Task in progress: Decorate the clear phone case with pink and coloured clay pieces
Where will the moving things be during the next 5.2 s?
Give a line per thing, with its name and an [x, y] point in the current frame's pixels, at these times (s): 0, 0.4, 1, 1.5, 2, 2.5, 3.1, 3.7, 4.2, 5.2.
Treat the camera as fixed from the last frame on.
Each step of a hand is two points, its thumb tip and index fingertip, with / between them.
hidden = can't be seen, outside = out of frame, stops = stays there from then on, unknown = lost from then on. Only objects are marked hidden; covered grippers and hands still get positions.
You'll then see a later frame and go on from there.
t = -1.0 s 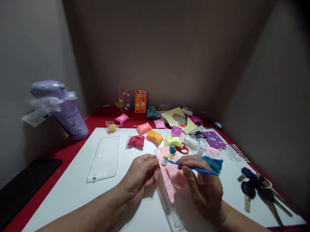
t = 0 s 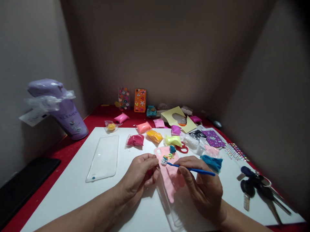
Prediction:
clear phone case with pink clay: [172, 184] [172, 185] [171, 185] [171, 185] [167, 162] [158, 144] [157, 149] [171, 188] stops
blue sculpting tool: [191, 169] [190, 170] [188, 175] [189, 175] [203, 157] [199, 153] [198, 154] [201, 163] [193, 168] [192, 169]
left hand: [161, 159]/[160, 165] [161, 160]/[160, 166] [162, 160]/[160, 167] [160, 160]/[160, 165] [157, 146]/[153, 150] [150, 134]/[146, 134] [149, 135]/[145, 138] [161, 160]/[157, 168] stops
right hand: [182, 170]/[180, 167] [183, 171]/[179, 167] [180, 173]/[176, 170] [181, 173]/[177, 171] [197, 155]/[194, 155] [195, 151]/[193, 152] [194, 152]/[191, 152] [190, 164]/[186, 160] [185, 170]/[183, 166] [183, 170]/[181, 166]

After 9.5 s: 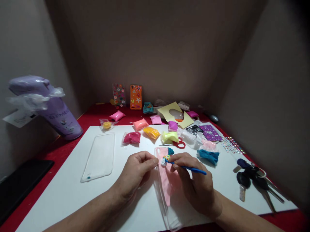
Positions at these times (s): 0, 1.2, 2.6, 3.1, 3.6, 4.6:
blue sculpting tool: [186, 168] [189, 167] [188, 169] [192, 170] [187, 174] [195, 166]
right hand: [178, 167]/[174, 166] [180, 168]/[177, 166] [179, 168]/[175, 167] [181, 169]/[178, 167] [177, 170]/[173, 168] [184, 166]/[182, 164]

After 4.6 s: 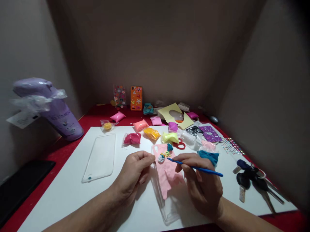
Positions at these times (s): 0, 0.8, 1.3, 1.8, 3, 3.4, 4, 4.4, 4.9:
clear phone case with pink clay: [168, 180] [162, 172] [164, 173] [166, 175] [168, 180] stops
blue sculpting tool: [195, 167] hidden hidden hidden [187, 164] [185, 166] [190, 167] [188, 166] [187, 166]
left hand: [156, 155]/[154, 164] [150, 149]/[147, 157] [151, 150]/[148, 157] [154, 152]/[149, 160] [158, 154]/[153, 163] stops

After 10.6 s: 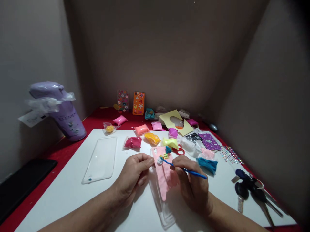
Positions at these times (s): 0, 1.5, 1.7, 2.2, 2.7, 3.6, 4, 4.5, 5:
clear phone case with pink clay: [167, 184] [161, 171] [162, 172] [164, 168] [165, 170] [165, 173] [165, 174] [165, 175] [165, 170]
left hand: [156, 157]/[152, 165] [148, 151]/[146, 157] [150, 152]/[148, 157] [155, 156]/[150, 163] [156, 156]/[154, 162] [155, 156]/[151, 163] [155, 156]/[153, 163] [157, 157]/[152, 164] [159, 160]/[152, 167]
right hand: [179, 168]/[175, 168] [174, 157]/[169, 151] [171, 157]/[168, 155] [174, 154]/[173, 157] [175, 157]/[173, 159] [175, 157]/[176, 165] [176, 155]/[174, 159] [175, 155]/[176, 162] [173, 156]/[176, 163]

